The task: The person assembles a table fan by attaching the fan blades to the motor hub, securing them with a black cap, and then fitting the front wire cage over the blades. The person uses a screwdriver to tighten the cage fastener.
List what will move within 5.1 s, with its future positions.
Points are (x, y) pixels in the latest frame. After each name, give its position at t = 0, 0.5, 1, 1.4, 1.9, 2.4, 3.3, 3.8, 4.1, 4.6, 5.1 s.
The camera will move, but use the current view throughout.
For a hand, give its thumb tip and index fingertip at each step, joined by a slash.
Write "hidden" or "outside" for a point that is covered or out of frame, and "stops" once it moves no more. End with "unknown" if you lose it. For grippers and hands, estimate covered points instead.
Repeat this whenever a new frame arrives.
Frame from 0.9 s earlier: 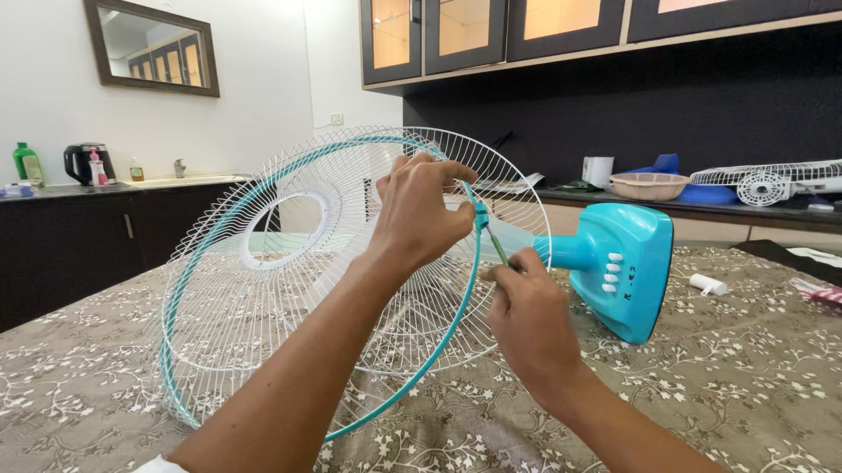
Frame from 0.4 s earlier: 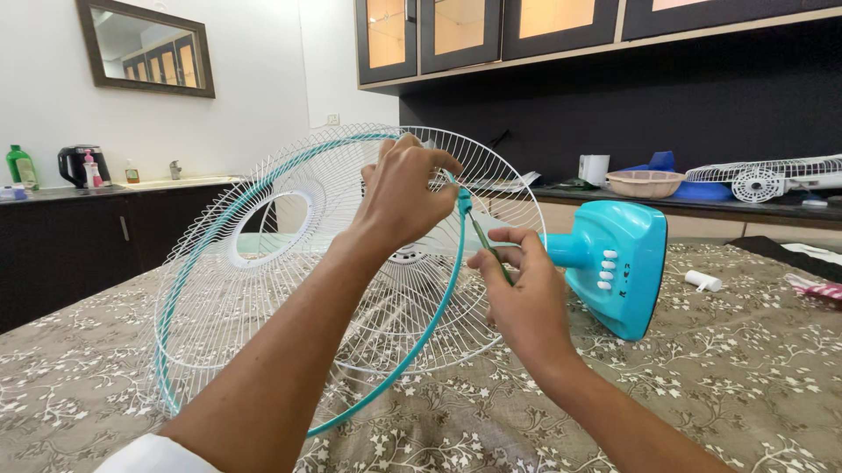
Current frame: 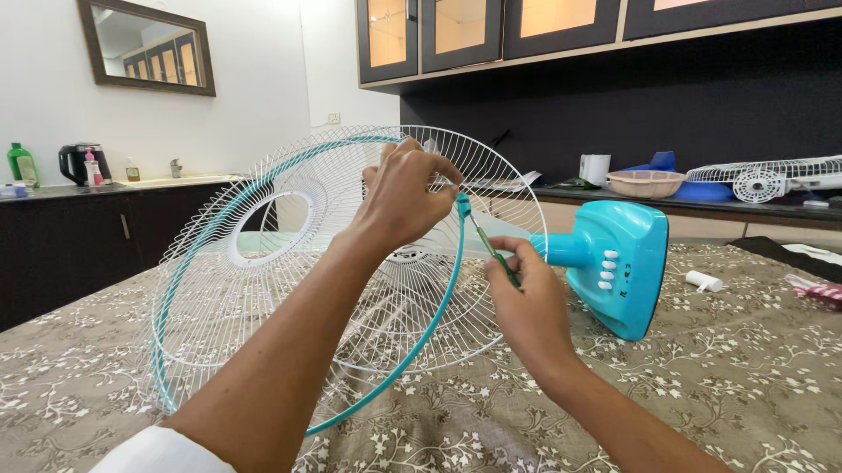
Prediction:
white wire front fan cage with teal rim: (303, 280) (285, 292) (270, 299) (295, 296) (366, 273) (388, 262) (407, 242) (409, 244) stops
green-handled screwdriver: (495, 254) (546, 254) (548, 281) (485, 291) (537, 316) (559, 294) (577, 265) stops
left hand: (446, 193)/(455, 185) (448, 233)/(452, 219) (449, 236)/(447, 221) (436, 225)/(439, 202) (207, 238)/(191, 240) (224, 285)/(244, 281) (255, 263)/(262, 264) (259, 268)/(265, 272) (256, 274)/(266, 278) (254, 263)/(260, 266) (255, 269)/(267, 275)
right hand: (488, 264)/(491, 251) (514, 262)/(529, 282) (521, 276)/(527, 303) (469, 282)/(461, 305) (528, 277)/(515, 293) (548, 272)/(533, 278) (553, 258)/(553, 242) (555, 265)/(555, 245) (555, 266)/(554, 246) (557, 265)/(557, 243) (554, 269)/(552, 253)

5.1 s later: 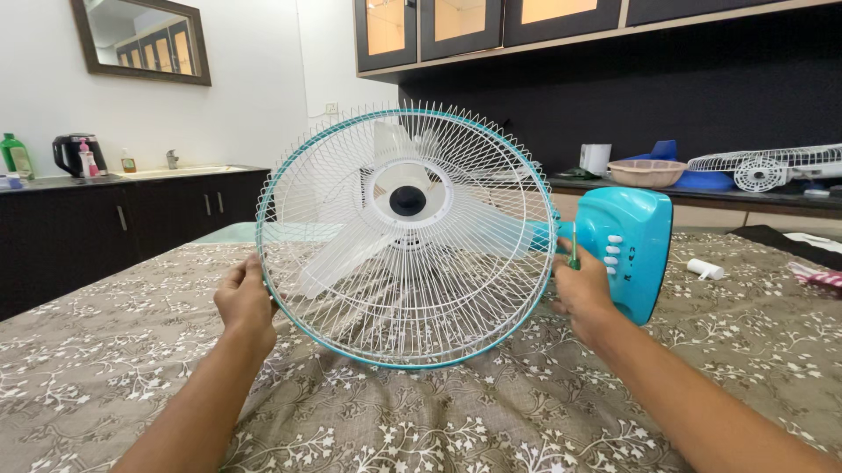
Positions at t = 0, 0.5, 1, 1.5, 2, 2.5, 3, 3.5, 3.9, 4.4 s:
white wire front fan cage with teal rim: (405, 236) (407, 245) (406, 241) (410, 223) (408, 219) (410, 225) (406, 232) (406, 236) stops
green-handled screwdriver: (574, 254) (575, 272) (586, 339) stops
left hand: (253, 255)/(265, 262) (249, 259)/(264, 264) (248, 260)/(260, 268) (252, 244)/(257, 246) (256, 232)/(259, 237) (260, 249)/(263, 251) (257, 260)/(261, 251) (255, 262)/(269, 264) (247, 264)/(267, 272) (239, 261)/(259, 262)
right hand: (553, 257)/(551, 241) (582, 261)/(589, 266) (568, 285)/(573, 292) (564, 216)/(548, 253) (552, 205)/(544, 242) (558, 217)/(542, 241) (555, 233)/(536, 253) (559, 237)/(535, 251) (575, 228)/(555, 246) (567, 220)/(565, 230)

